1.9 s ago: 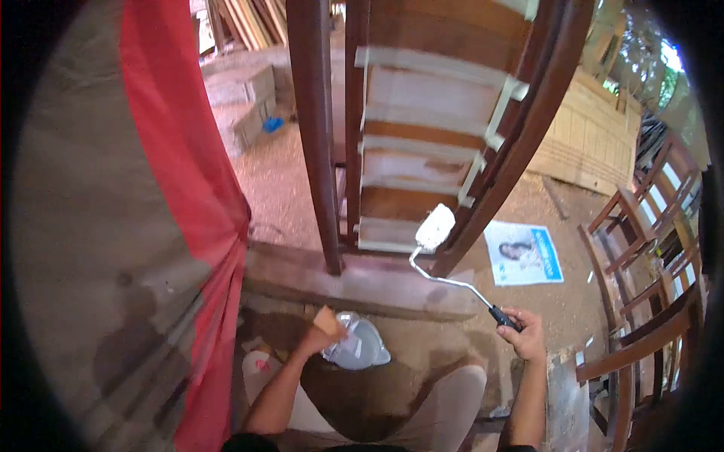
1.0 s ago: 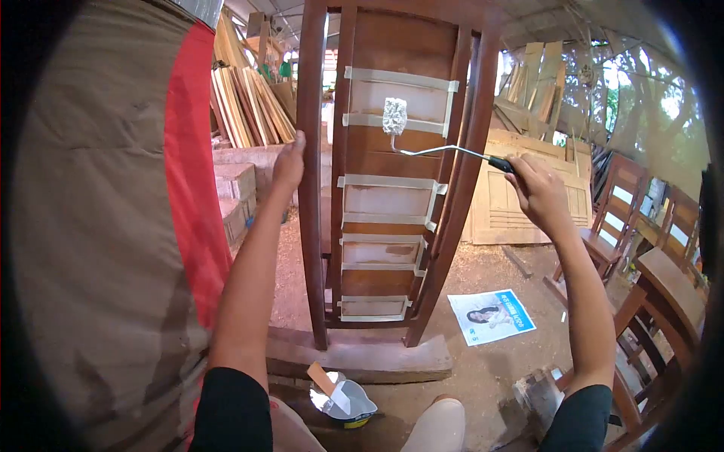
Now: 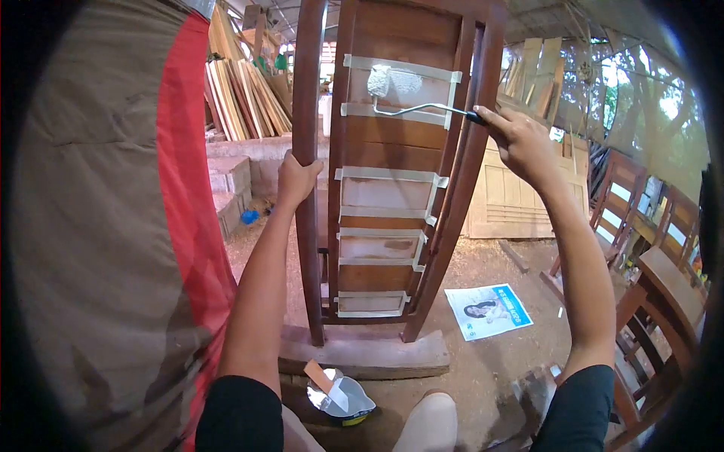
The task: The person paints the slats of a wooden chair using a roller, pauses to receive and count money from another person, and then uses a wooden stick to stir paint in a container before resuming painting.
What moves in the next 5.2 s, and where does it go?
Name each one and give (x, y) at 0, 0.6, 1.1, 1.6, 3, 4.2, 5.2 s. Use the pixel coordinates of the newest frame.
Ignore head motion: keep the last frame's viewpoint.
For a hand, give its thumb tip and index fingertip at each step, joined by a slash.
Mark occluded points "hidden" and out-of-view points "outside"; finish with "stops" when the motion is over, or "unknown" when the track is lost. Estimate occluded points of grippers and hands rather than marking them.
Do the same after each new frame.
small paint roller with black handle: (428, 106) (435, 108) (405, 101) (460, 117) (479, 113) (431, 104) (461, 121)
right hand: (496, 131)/(482, 109) (505, 133)/(492, 111) (480, 121)/(466, 101) (526, 142)/(518, 125) (543, 134)/(530, 115) (505, 122)/(489, 104) (528, 146)/(517, 128)

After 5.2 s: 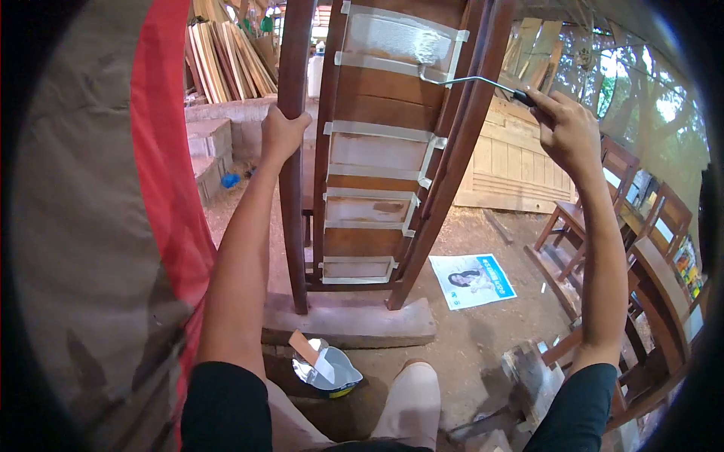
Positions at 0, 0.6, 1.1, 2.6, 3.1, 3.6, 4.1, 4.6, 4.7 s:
small paint roller with black handle: (469, 78) (431, 74) (456, 82) (400, 68) (459, 84) (477, 92) (474, 89) (475, 89) (480, 90)
right hand: (540, 113)/(530, 93) (509, 101)/(496, 81) (529, 113)/(518, 93) (483, 92)/(466, 69) (531, 114)/(519, 92) (542, 126)/(533, 107) (540, 123)/(530, 103) (541, 120)/(532, 104) (545, 122)/(538, 105)

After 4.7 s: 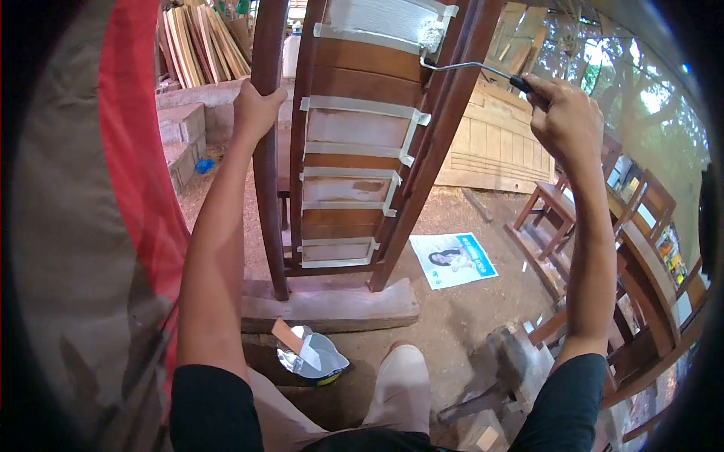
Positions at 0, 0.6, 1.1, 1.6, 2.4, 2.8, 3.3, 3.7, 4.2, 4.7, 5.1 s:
small paint roller with black handle: (471, 64) (443, 49) (459, 47) (399, 20) (444, 90) (414, 156) (425, 168) (416, 164) (426, 168) (415, 165) (375, 158)
right hand: (540, 100)/(532, 83) (525, 87)/(509, 64) (538, 84)/(522, 63) (484, 51)/(468, 27) (521, 143)/(515, 119) (484, 200)/(478, 179) (481, 210)/(475, 190) (476, 204)/(469, 185) (483, 208)/(477, 190) (472, 202)/(467, 184) (440, 195)/(431, 174)

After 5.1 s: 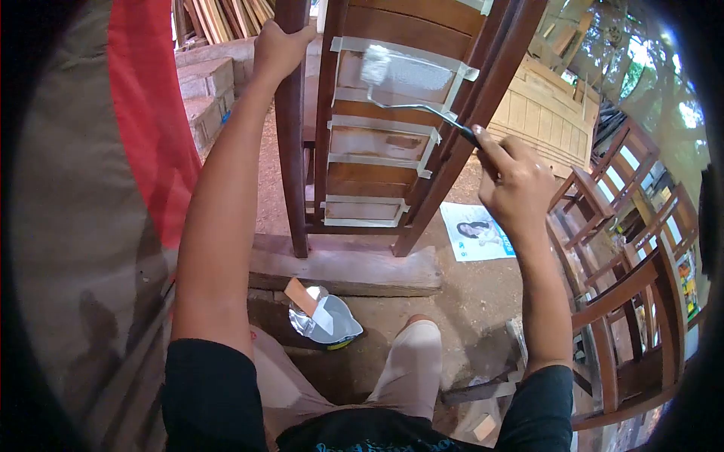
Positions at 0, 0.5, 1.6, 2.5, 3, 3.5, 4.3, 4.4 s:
small paint roller with black handle: (416, 106) (405, 104) (474, 129) (466, 139) (441, 132) (395, 122) (389, 122) (396, 125)
right hand: (488, 159)/(479, 132) (479, 155)/(469, 129) (536, 184)/(531, 163) (522, 194)/(519, 174) (504, 182)/(499, 162) (470, 170)/(460, 147) (460, 168)/(452, 146) (465, 171)/(456, 151)

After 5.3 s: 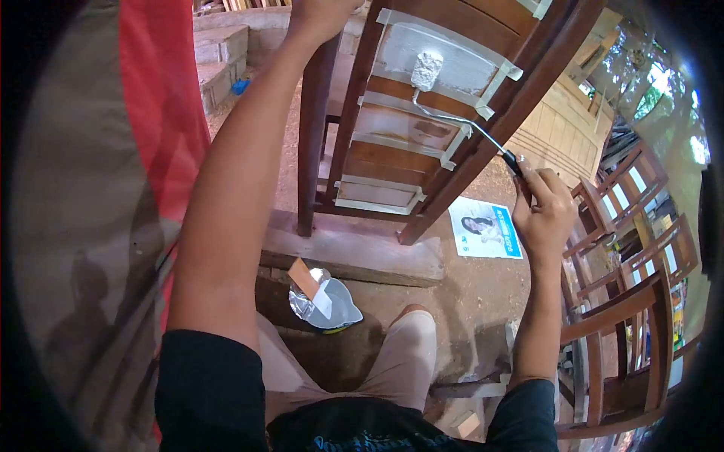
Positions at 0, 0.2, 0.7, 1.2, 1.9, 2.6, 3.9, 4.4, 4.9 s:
small paint roller with black handle: (462, 121) (436, 108) (453, 107) (481, 108) (503, 141) (467, 122) (435, 109) (494, 142) (485, 165)
left hand: outside outside outside/(328, 1) outside outside outside outside/(324, 1) outside outside
right hand: (524, 181)/(521, 158) (506, 169)/(501, 145) (526, 175)/(523, 151) (541, 172)/(541, 152) (557, 207)/(557, 186) (523, 184)/(524, 166) (493, 171)/(495, 151) (538, 205)/(542, 188) (529, 234)/(535, 215)

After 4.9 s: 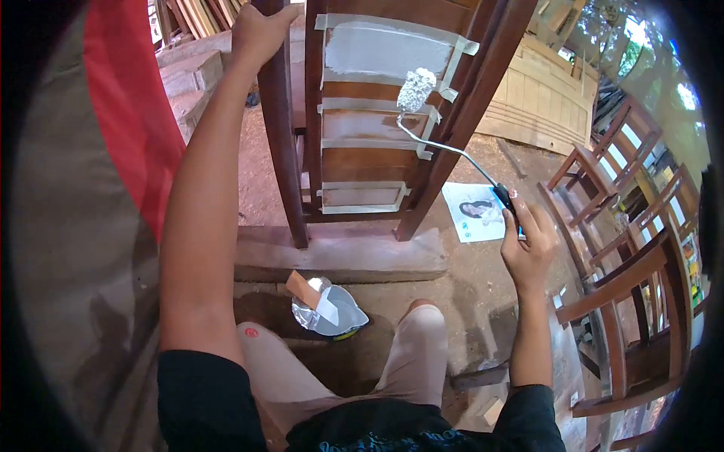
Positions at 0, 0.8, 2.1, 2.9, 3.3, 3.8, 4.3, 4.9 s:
small paint roller with black handle: (452, 149) (434, 183) (438, 169) (404, 164) (406, 166) (403, 183) (414, 153) (386, 136)
left hand: (290, 11)/(263, 15) (293, 11)/(282, 5) (291, 7)/(279, 10) (292, 12)/(273, 16) (294, 12)/(269, 9) (296, 7)/(262, 8) (293, 11)/(258, 15) (290, 5)/(270, 10)
right hand: (513, 213)/(515, 192) (485, 233)/(483, 215) (486, 217)/(483, 201) (460, 210)/(454, 193) (465, 213)/(461, 194) (467, 233)/(467, 210) (467, 230)/(467, 226) (446, 180)/(442, 167)

